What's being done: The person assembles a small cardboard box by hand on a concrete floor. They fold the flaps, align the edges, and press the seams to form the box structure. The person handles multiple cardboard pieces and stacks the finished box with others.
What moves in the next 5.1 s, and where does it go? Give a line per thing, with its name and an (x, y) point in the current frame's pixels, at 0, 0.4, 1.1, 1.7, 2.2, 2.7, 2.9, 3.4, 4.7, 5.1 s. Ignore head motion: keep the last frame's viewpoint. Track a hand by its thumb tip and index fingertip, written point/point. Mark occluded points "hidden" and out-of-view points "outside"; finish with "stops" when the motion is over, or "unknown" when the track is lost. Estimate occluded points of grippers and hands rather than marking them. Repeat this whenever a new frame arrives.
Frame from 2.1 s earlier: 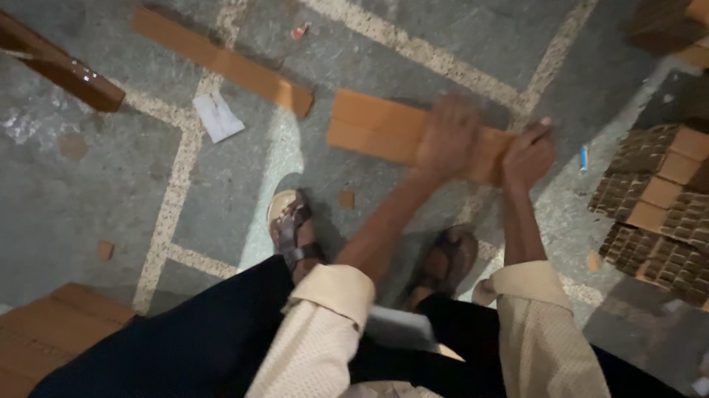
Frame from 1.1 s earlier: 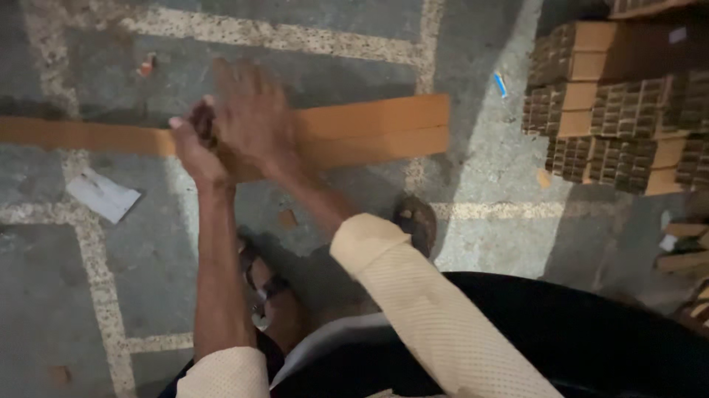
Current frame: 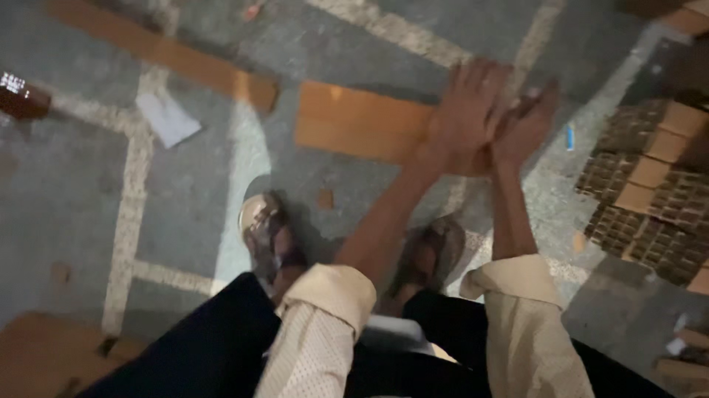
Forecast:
stack of folded brown cardboard strips: (397, 128) (395, 135) (411, 134) (414, 133) (412, 130) (401, 135) (393, 135) (397, 132) stops
left hand: (503, 101)/(502, 67) (343, 47)/(315, 21) (298, 37)/(293, 19) (362, 52)/(344, 20) (389, 64)/(377, 33) (369, 80)/(357, 41) (446, 121)/(436, 91) (343, 83)/(332, 59) (275, 79)/(277, 70) (276, 81)/(277, 69)
right hand: (526, 97)/(549, 84) (526, 97)/(541, 86) (323, 65)/(342, 34) (515, 125)/(569, 109) (432, 98)/(457, 77) (507, 117)/(537, 102) (503, 115)/(524, 99) (508, 115)/(516, 102) (499, 122)/(530, 103) (384, 117)/(410, 92)

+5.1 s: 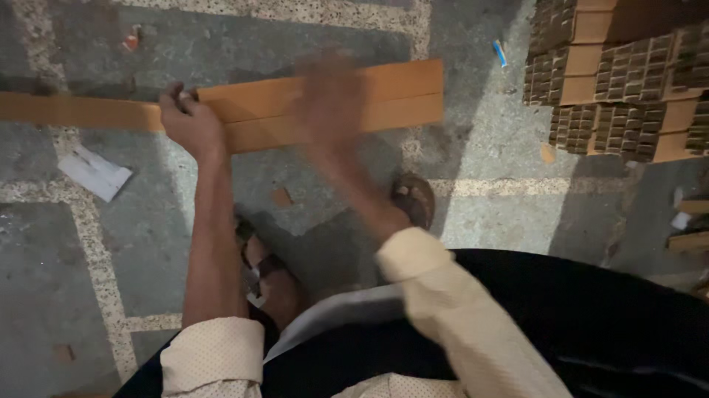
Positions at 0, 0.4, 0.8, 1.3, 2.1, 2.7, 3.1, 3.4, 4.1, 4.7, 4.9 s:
left hand: (184, 101)/(182, 87) (180, 95)/(181, 82) (183, 96)/(184, 84) (180, 94)/(181, 84) (179, 98)/(180, 86) (178, 105)/(180, 94) (312, 78)/(289, 52) (419, 49)/(392, 16) (324, 69)/(296, 32) (211, 81)/(145, 74) (250, 74)/(194, 53)
right hand: (297, 98)/(311, 64) (352, 106)/(367, 70) (281, 132)/(296, 96) (385, 97)/(416, 71) (427, 38)/(468, 8) (242, 81)/(251, 32) (427, 47)/(458, 19) (425, 43)/(461, 20) (429, 42)/(458, 18) (425, 38)/(456, 16) (422, 40)/(451, 19)

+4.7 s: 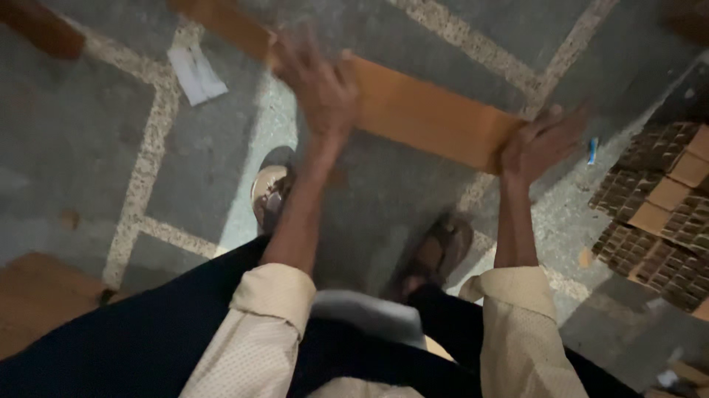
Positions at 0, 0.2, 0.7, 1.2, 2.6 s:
left hand: (350, 52)/(304, 20) (386, 61)/(354, 22) (432, 40)/outside (506, 89)/(510, 63) (335, 12)/outside
right hand: (558, 104)/(589, 96) (551, 104)/(581, 97) (555, 108)/(585, 100) (545, 106)/(581, 93) (531, 104)/(575, 89)

